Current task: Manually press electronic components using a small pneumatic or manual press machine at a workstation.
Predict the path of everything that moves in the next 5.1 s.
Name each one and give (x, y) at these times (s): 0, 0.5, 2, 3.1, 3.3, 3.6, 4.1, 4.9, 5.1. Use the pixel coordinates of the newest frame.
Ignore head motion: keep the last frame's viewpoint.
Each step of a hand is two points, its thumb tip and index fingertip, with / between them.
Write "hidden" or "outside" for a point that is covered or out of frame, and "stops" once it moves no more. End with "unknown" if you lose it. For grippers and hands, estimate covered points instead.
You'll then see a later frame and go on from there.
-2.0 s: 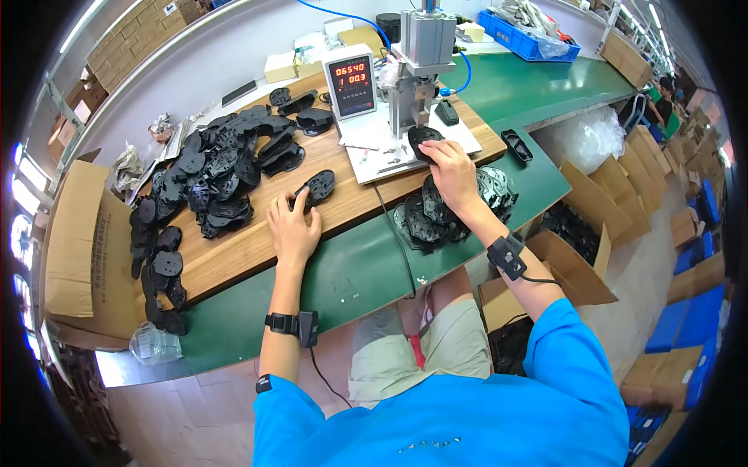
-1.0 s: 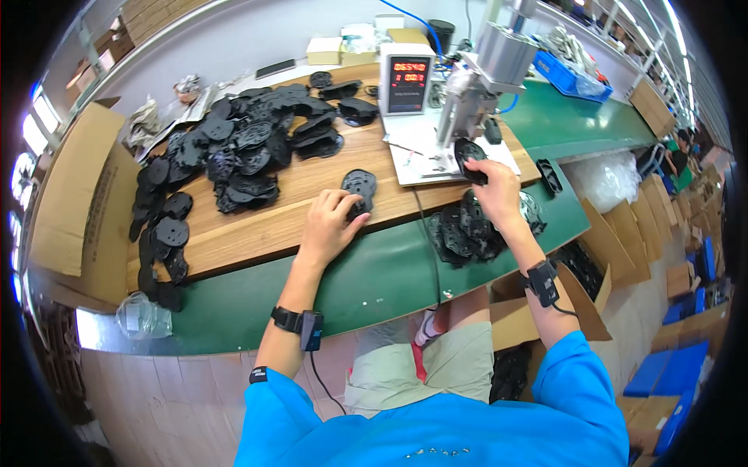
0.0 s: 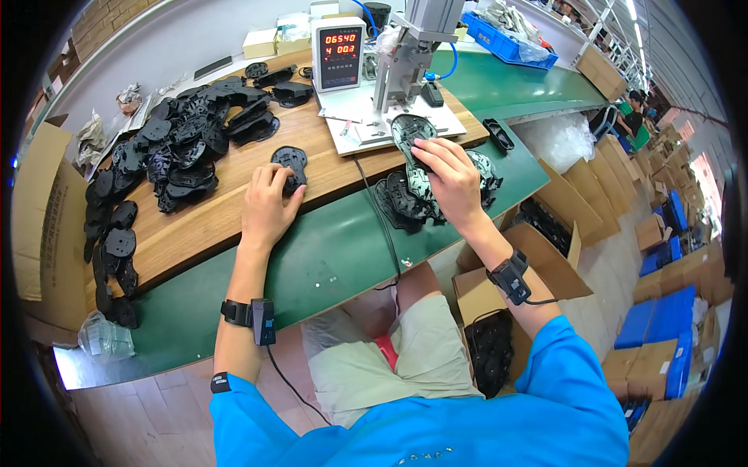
black oval plastic plate: (414, 139) (415, 173) (407, 114) (402, 115) (400, 113) (401, 114) (404, 114) (335, 183) (324, 192)
left hand: (300, 189)/(290, 175) (295, 185)/(287, 169) (295, 181)/(285, 167) (288, 175)/(280, 164) (283, 170)/(277, 160) (281, 172)/(277, 161) (277, 173)/(276, 151) (308, 177)/(306, 165) (311, 177)/(312, 176)
right hand: (431, 167)/(418, 150) (437, 211)/(424, 200) (418, 134)/(408, 121) (414, 133)/(406, 124) (413, 133)/(405, 123) (411, 136)/(405, 122) (414, 134)/(406, 120) (366, 210)/(351, 203) (352, 219)/(337, 213)

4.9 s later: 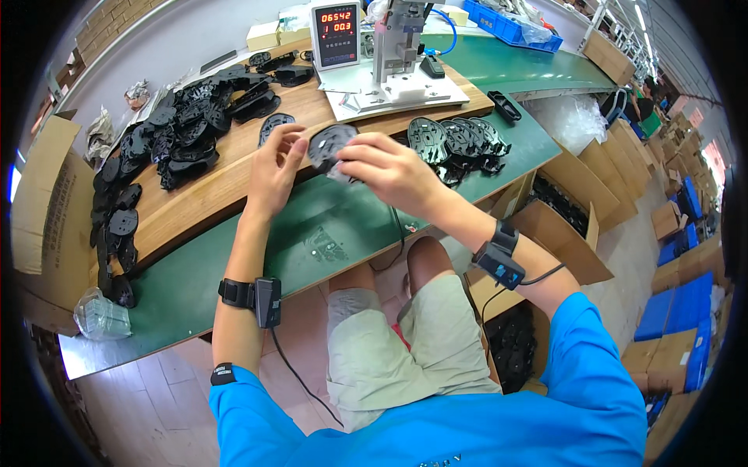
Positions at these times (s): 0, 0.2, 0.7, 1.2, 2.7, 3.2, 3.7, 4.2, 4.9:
black oval plastic plate: (333, 149) (322, 161) (337, 171) (349, 187) stops
black oval plastic plate: (275, 126) (275, 126) (275, 126) (271, 132) (411, 84) (412, 83) (402, 84) (405, 85) (407, 87)
left hand: (305, 144)/(304, 133) (309, 144)/(311, 145) (306, 141)/(311, 135) (302, 137)/(299, 121) (270, 142)/(275, 144) (278, 144)/(281, 148) (267, 148)/(271, 150) (285, 165)/(285, 165) (302, 180)/(306, 173)
right hand: (365, 173)/(348, 164) (351, 182)/(333, 175) (346, 185)/(333, 167) (331, 124)/(330, 119) (427, 99)/(413, 85) (424, 98)/(416, 96) (410, 103)/(406, 99) (412, 113)/(405, 107) (416, 121)/(407, 105)

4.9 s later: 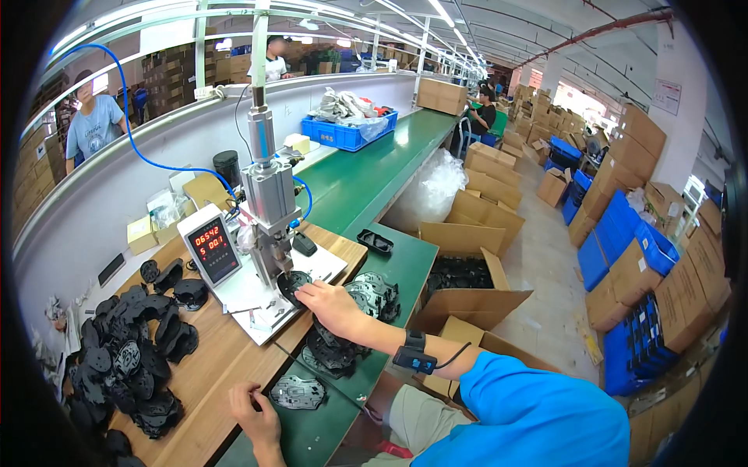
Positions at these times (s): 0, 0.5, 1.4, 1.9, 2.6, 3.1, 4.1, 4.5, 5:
black oval plastic plate: (294, 286) (293, 285) (282, 379) (293, 392) stops
black oval plastic plate: hidden hidden (327, 348) (297, 370) (328, 330) (322, 218) (310, 215) (307, 222) (303, 233)
left hand: (258, 396)/(257, 390) (259, 389)/(259, 385) (271, 381)/(260, 366) (268, 379)/(273, 370) (251, 375)/(256, 371) (238, 381)/(244, 379) (240, 378)/(245, 377) stops
right hand: (314, 306)/(300, 295) (313, 299)/(300, 293) (336, 366)/(329, 349) (329, 369)/(318, 368) (337, 308)/(331, 300) (308, 193)/(306, 196) (303, 213)/(306, 194) (301, 238)/(299, 205) (300, 247)/(298, 213)

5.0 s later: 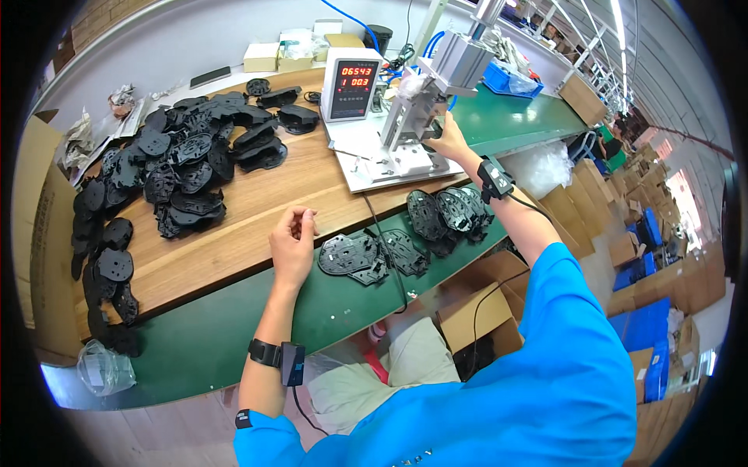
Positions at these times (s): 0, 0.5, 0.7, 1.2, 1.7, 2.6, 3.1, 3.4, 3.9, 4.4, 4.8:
black oval plastic plate: (434, 127) (431, 130) (439, 131) (442, 124) (442, 123) (474, 158) (355, 244) (357, 261) (358, 262) (353, 268) (353, 268)
black oval plastic plate: hidden hidden hidden hidden hidden hidden hidden hidden (457, 214) (411, 267) (384, 259)
left hand: (309, 211)/(314, 216) (304, 215)/(309, 220) (310, 210)/(314, 214) (307, 210)/(312, 213) (309, 209)/(313, 212) (311, 211)/(315, 214) (328, 233)/(327, 216) (352, 255)/(353, 237) (346, 249)/(348, 239) (354, 245)/(364, 236) (361, 248)/(359, 234)
right hand: (426, 137)/(439, 108) (434, 126)/(441, 127) (441, 128)/(451, 135) (427, 133)/(451, 109) (427, 133)/(451, 109) (456, 168)/(480, 154) (389, 256)/(389, 226) (464, 248)/(467, 236) (465, 236)/(467, 230) (451, 253)/(446, 251) (405, 252)/(412, 219)

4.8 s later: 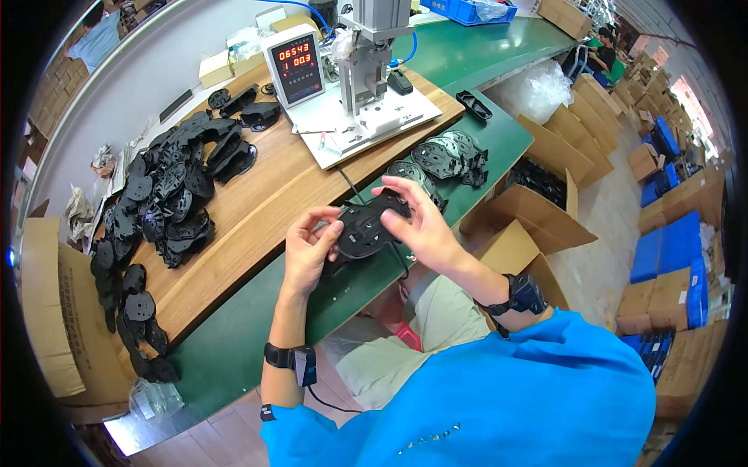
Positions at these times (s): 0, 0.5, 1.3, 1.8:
black oval plastic plate: (368, 228) (423, 73) (400, 64) (399, 65)
left hand: (340, 224)/(338, 209) (312, 212)/(317, 206) stops
right hand: (382, 217)/(384, 180) (421, 55)/(426, 48) (389, 70)/(404, 42) (387, 80)/(395, 42)

